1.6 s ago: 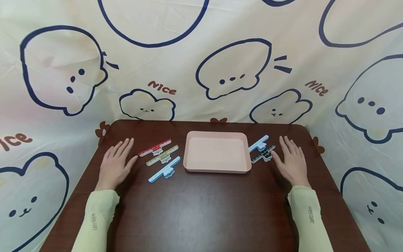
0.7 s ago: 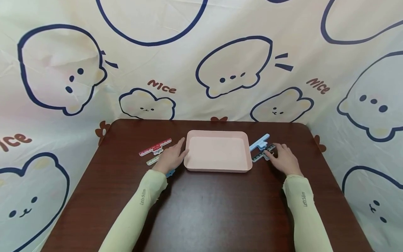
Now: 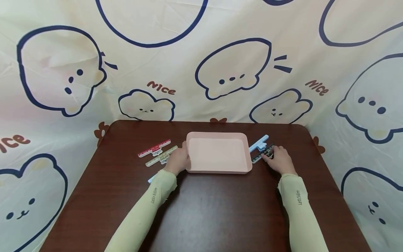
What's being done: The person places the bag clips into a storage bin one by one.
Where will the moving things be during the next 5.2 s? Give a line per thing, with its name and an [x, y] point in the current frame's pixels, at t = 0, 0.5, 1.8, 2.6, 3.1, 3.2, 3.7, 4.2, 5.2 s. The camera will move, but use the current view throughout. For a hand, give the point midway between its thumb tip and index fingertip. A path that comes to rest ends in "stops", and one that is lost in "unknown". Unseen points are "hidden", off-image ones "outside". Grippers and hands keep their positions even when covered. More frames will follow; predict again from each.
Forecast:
black patterned bag clip: [263, 155] [263, 153] [267, 149] [252, 146] [238, 145] [235, 145] [224, 144] [217, 146] [205, 151]
right hand: [263, 155] [263, 155] [266, 148] [251, 145] [236, 144] [234, 144] [222, 142] [214, 144] [202, 148]

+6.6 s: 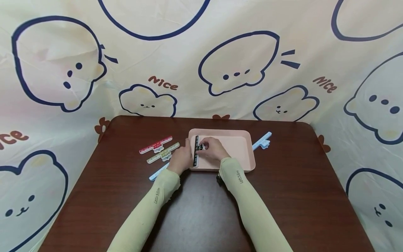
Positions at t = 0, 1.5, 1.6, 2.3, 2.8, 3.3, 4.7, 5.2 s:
right hand: [194, 149] [192, 150] [192, 150] [191, 149] [197, 145] [220, 131] [263, 140] [260, 142]

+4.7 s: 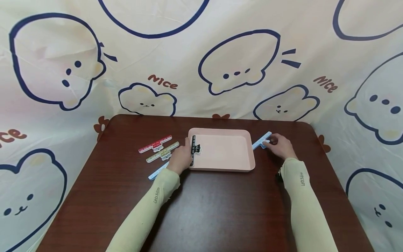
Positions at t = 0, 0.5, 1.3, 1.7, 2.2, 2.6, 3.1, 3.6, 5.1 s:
light blue bag clip: [262, 140] [262, 140] [262, 140] [263, 139] [263, 134] [256, 131] [244, 135] [232, 143] [219, 151]
right hand: [263, 140] [260, 142] [260, 143] [263, 140] [264, 135] [257, 133] [244, 136] [231, 143] [217, 151]

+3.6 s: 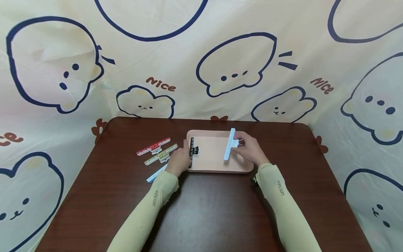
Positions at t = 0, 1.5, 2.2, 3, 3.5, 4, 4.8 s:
light blue bag clip: [230, 144] [217, 153] [210, 153] [205, 153] stops
right hand: [229, 144] [215, 152] [209, 153] [203, 152] stops

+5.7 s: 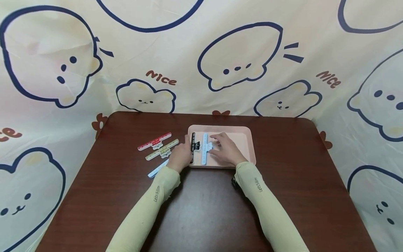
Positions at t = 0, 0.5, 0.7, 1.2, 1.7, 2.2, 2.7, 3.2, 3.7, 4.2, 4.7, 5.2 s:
left hand: [184, 144] [185, 144] [185, 144] [184, 144] [184, 143] [172, 135] [166, 147] [165, 150] [151, 144] [150, 139] [142, 140] [139, 138]
right hand: [206, 144] [229, 137] [239, 136] [247, 138] stops

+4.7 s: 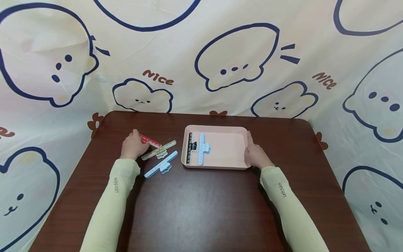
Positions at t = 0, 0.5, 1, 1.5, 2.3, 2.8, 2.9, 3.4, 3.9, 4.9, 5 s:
red patterned bag clip: [147, 139] [144, 139] [144, 136] [143, 137] [156, 129] [173, 131] [175, 132] [189, 132] [205, 138] [224, 146] [225, 146]
left hand: [139, 140] [135, 138] [137, 135] [135, 136] [148, 130] [164, 131] [166, 132] [180, 133] [197, 138] [217, 144] [218, 145]

